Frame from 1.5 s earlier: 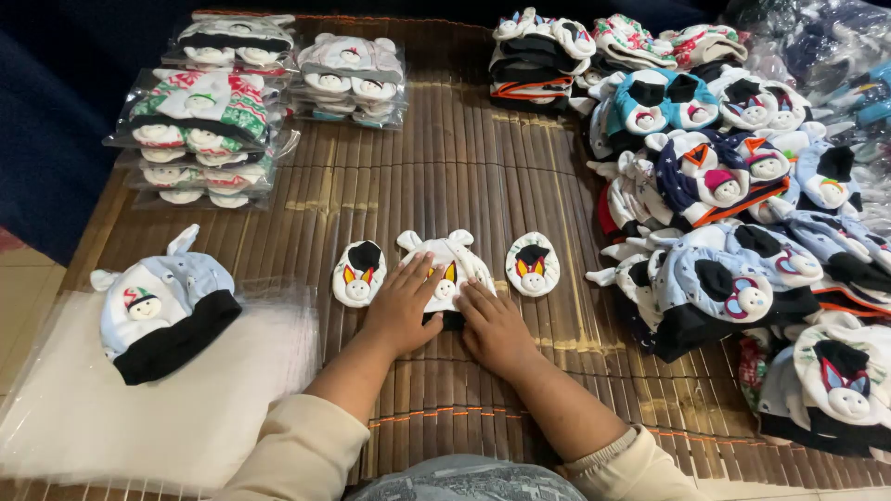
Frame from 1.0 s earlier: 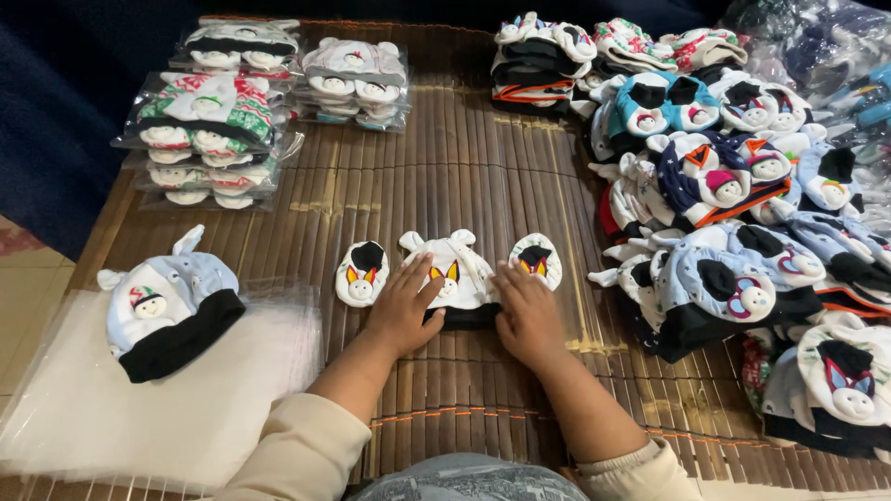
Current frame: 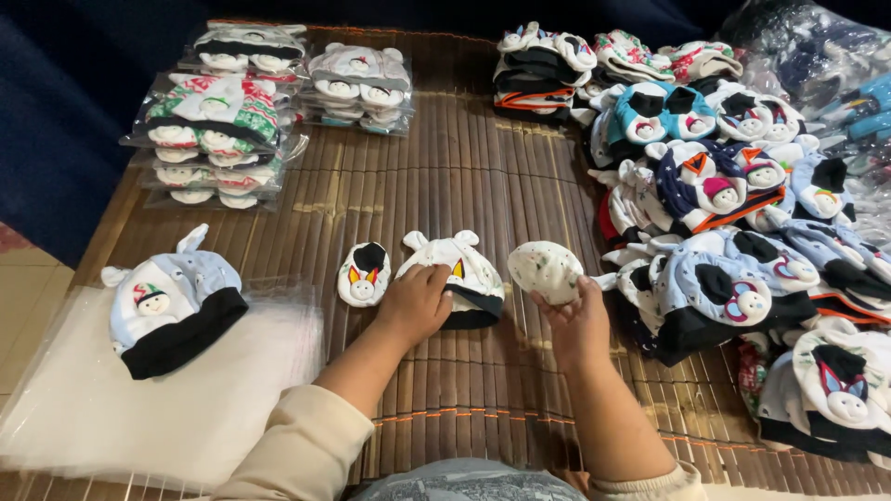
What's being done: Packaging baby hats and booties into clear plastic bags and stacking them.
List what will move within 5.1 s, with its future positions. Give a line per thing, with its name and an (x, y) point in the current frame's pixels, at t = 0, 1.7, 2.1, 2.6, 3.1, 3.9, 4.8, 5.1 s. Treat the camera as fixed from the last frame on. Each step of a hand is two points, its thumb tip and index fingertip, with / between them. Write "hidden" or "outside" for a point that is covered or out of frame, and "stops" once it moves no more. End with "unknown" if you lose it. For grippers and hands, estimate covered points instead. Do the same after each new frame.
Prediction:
white baby hat with orange-eared bunny and black brim: (454, 281) (456, 270) (456, 271) (444, 262) stops
white bootie with orange-eared bunny: (544, 270) (474, 304) (474, 304) (474, 304) (474, 304) (474, 304) hidden hidden
white bootie with orange-eared bunny: (363, 274) (356, 271) (369, 264) (472, 272) (435, 306) hidden (457, 312) (456, 306)
left hand: (447, 293)/(447, 274) (469, 299)/(463, 279) (474, 294)/(471, 274) (437, 288)/(444, 274) (428, 281)/(439, 259) (422, 283)/(428, 272) (458, 274)/(462, 268) (456, 275)/(462, 268)
right hand: (583, 273)/(573, 272) (365, 316)/(359, 274) (384, 283)/(378, 259) (483, 300)/(479, 270) (443, 327)/(427, 299) (423, 327)/(429, 311) (477, 320)/(468, 300) (477, 311)/(466, 292)

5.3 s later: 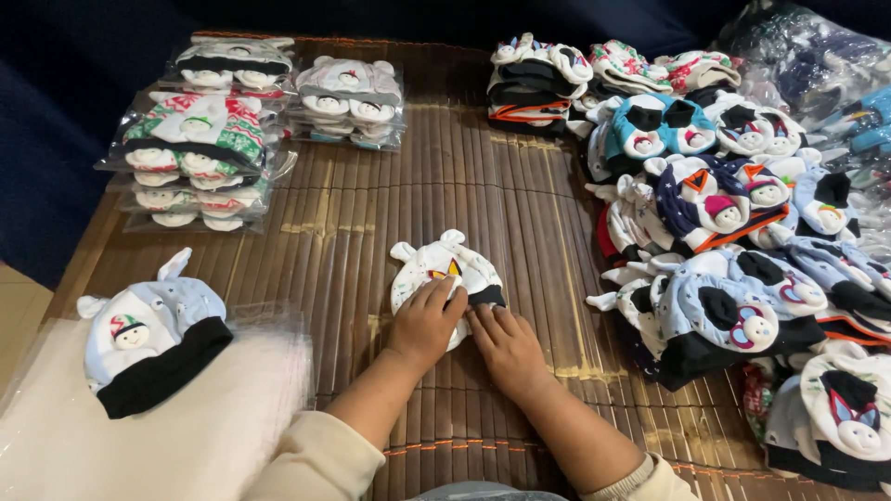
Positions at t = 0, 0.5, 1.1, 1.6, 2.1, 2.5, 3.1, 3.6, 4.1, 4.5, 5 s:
white baby hat with orange-eared bunny and black brim: (448, 277) (447, 278) (447, 286) (439, 280) (444, 277) (444, 277) (444, 277) (444, 277) (452, 283) (477, 288) (508, 299)
white bootie with orange-eared bunny: hidden (480, 320) (471, 333) (471, 329) (472, 325) (472, 322) (472, 322) (475, 325) (478, 329) (505, 334) (542, 342)
white bootie with orange-eared bunny: (458, 331) (448, 334) (437, 338) (418, 334) (416, 330) (416, 330) (416, 330) (416, 330) (438, 333) (467, 339) (510, 350)
clear plastic bag: hidden hidden hidden hidden hidden (202, 409) (293, 370) (353, 334) (337, 332) (338, 336) (340, 349)
left hand: (459, 296)/(462, 291) (443, 310)/(455, 289) (425, 326)/(444, 290) (369, 358)/(357, 311) (257, 394)/(241, 385) (256, 388)/(246, 375) (245, 366)/(221, 332) (355, 357)/(329, 323) (356, 329)/(324, 313) (369, 330)/(331, 319) (444, 334)/(483, 299)
right hand: (479, 328)/(467, 310) (501, 311)/(494, 293) (496, 330)/(497, 320) (443, 315)/(440, 274) (421, 300)/(425, 268) (299, 379)/(279, 332) (365, 331)/(346, 338) (435, 303)/(425, 295) (476, 297)/(509, 292) (502, 291)/(529, 281) (517, 311)/(549, 281)

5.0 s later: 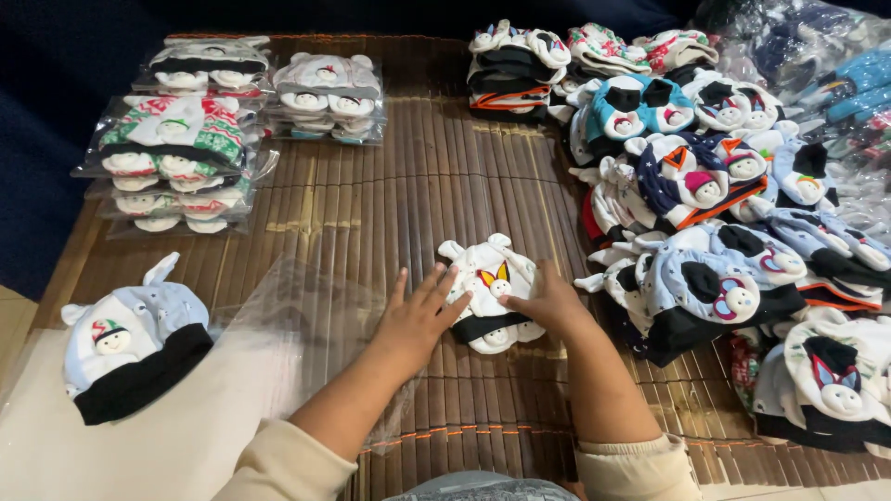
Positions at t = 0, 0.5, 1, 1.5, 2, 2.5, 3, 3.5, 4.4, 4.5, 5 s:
white baby hat with orange-eared bunny and black brim: (493, 289) (481, 284) (474, 278) (477, 277) (483, 273) (542, 257) (506, 301) (467, 333) (461, 303) (453, 303) (450, 297)
clear plastic bag: (323, 348) (323, 348) (323, 348) (334, 340) (351, 300) (367, 264) (386, 257) (395, 255) (405, 261) (416, 262) (424, 275)
left hand: (431, 327)/(467, 291) (466, 322)/(485, 313) (471, 315)/(475, 296) (425, 360)/(393, 328) (431, 362)/(407, 320) (407, 312)/(393, 305) (415, 300)/(411, 293) (416, 308)/(416, 294) (447, 332)/(456, 285) (456, 336)/(467, 287) (473, 343)/(479, 294)
right hand: (503, 301)/(534, 270) (507, 303)/(527, 257) (468, 335)/(477, 290) (493, 332)/(481, 293) (499, 321)/(507, 285) (542, 297)/(570, 268) (537, 341)/(545, 301) (514, 368)/(499, 329) (487, 360)/(485, 312) (484, 357)/(485, 310) (487, 364)/(502, 311)

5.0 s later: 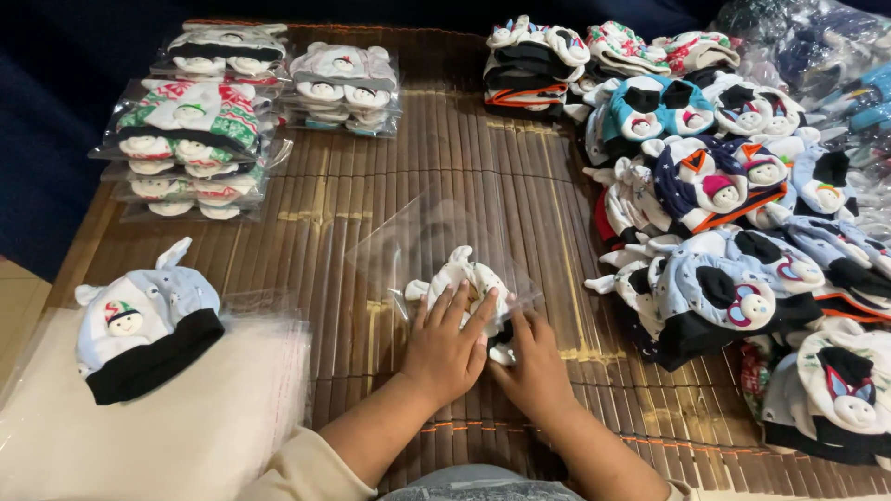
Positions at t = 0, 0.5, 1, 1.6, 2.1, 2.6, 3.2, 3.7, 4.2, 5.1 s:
white baby hat with orange-eared bunny and black brim: (464, 292) (471, 280) (470, 263) (473, 269) (466, 257) (463, 253) (461, 257) (460, 254) (461, 268) (457, 271)
white bootie with orange-eared bunny: hidden hidden hidden hidden hidden hidden (499, 289) (499, 282) (489, 311) (483, 321)
white bootie with orange-eared bunny: hidden hidden hidden hidden hidden hidden (464, 302) (464, 298) (447, 316) (451, 321)
clear plastic bag: (441, 269) (463, 268) (478, 272) (476, 274) (474, 269) (472, 266) (466, 280) (472, 280) (465, 299) (457, 307)
left hand: (484, 339)/(492, 290) (511, 357)/(529, 307) (525, 364)/(540, 310) (525, 362)/(546, 315) (522, 360)/(547, 317) (522, 361)/(546, 317) (499, 363)/(514, 315) (422, 309)/(399, 278) (401, 301)/(390, 274) (455, 281)/(449, 241)
right hand: (495, 361)/(513, 309) (509, 342)/(511, 302) (477, 321)/(500, 284) (486, 344)/(480, 301) (472, 334)/(457, 296) (462, 327)/(449, 300) (496, 401)/(489, 368) (546, 289)/(548, 288) (536, 326)/(541, 326) (457, 272)/(455, 237)

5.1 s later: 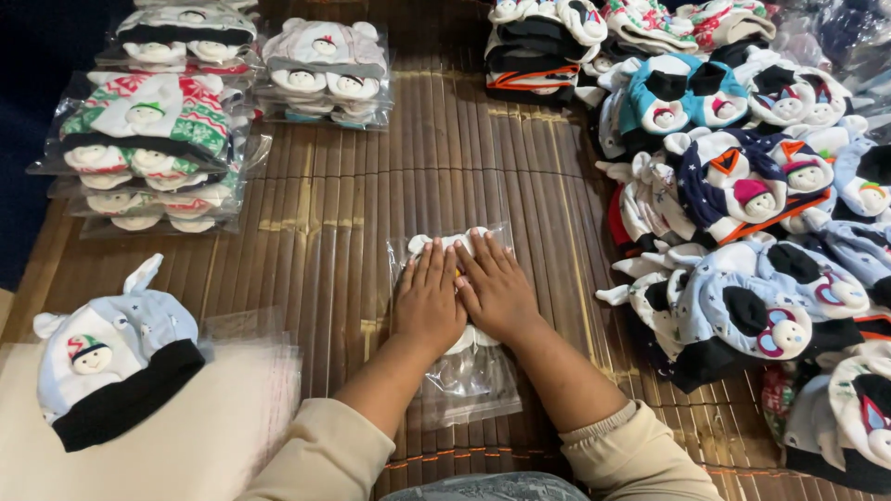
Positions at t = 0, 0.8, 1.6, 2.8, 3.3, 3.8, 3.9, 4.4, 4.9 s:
left hand: (458, 291)/(451, 248) (458, 294)/(451, 247) (395, 332)/(387, 337) (396, 342)/(397, 341) (403, 347)/(403, 340) (403, 340)/(403, 335) stops
right hand: (460, 283)/(457, 244) (459, 284)/(466, 240) (537, 318)/(541, 315) (533, 342)/(533, 339) stops

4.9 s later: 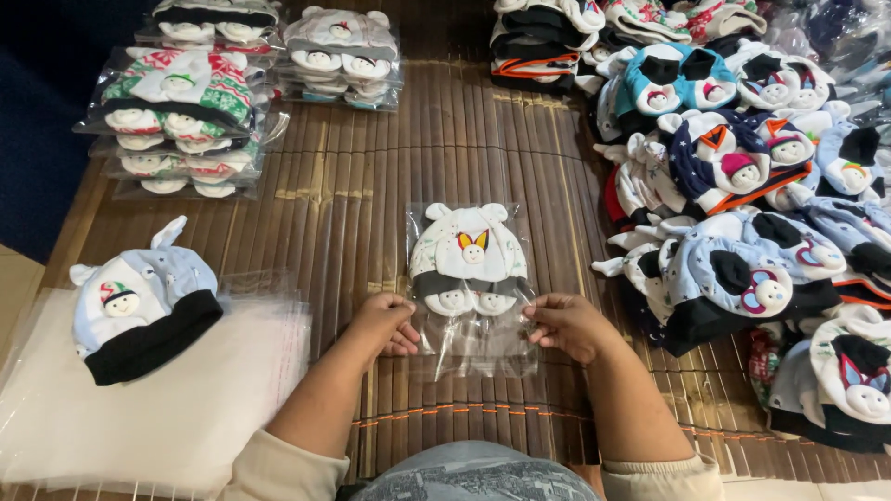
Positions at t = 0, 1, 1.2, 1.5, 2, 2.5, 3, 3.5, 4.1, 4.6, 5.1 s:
white baby hat with orange-eared bunny and black brim: (468, 253) (466, 236) (463, 231) (460, 251) (460, 249) (468, 248) (470, 254) stops
white bootie with orange-eared bunny: (493, 301) (498, 271) (491, 280) (485, 296) (485, 294) (491, 294) (492, 303) (488, 308) stops
white bootie with orange-eared bunny: (450, 301) (449, 271) (446, 280) (443, 296) (445, 294) (450, 294) (449, 299) (447, 306) stops
clear plastic bag: (469, 285) (467, 251) (463, 241) (460, 258) (460, 255) (468, 255) (470, 261) stops
left hand: (410, 307)/(410, 306) (395, 283)/(397, 275) (397, 290)/(399, 282) (400, 311)/(398, 305) (404, 297)/(396, 297) (405, 289)/(400, 288) (402, 277)/(398, 285) (404, 274)/(399, 278) (467, 250)/(468, 214) stops
right hand: (530, 311)/(529, 309) (539, 289)/(539, 278) (525, 296)/(527, 288) (522, 312)/(524, 303) (529, 295)/(533, 297) (533, 300)/(539, 300) (534, 299)/(542, 303) (527, 289)/(539, 293) (475, 253)/(477, 219) stops

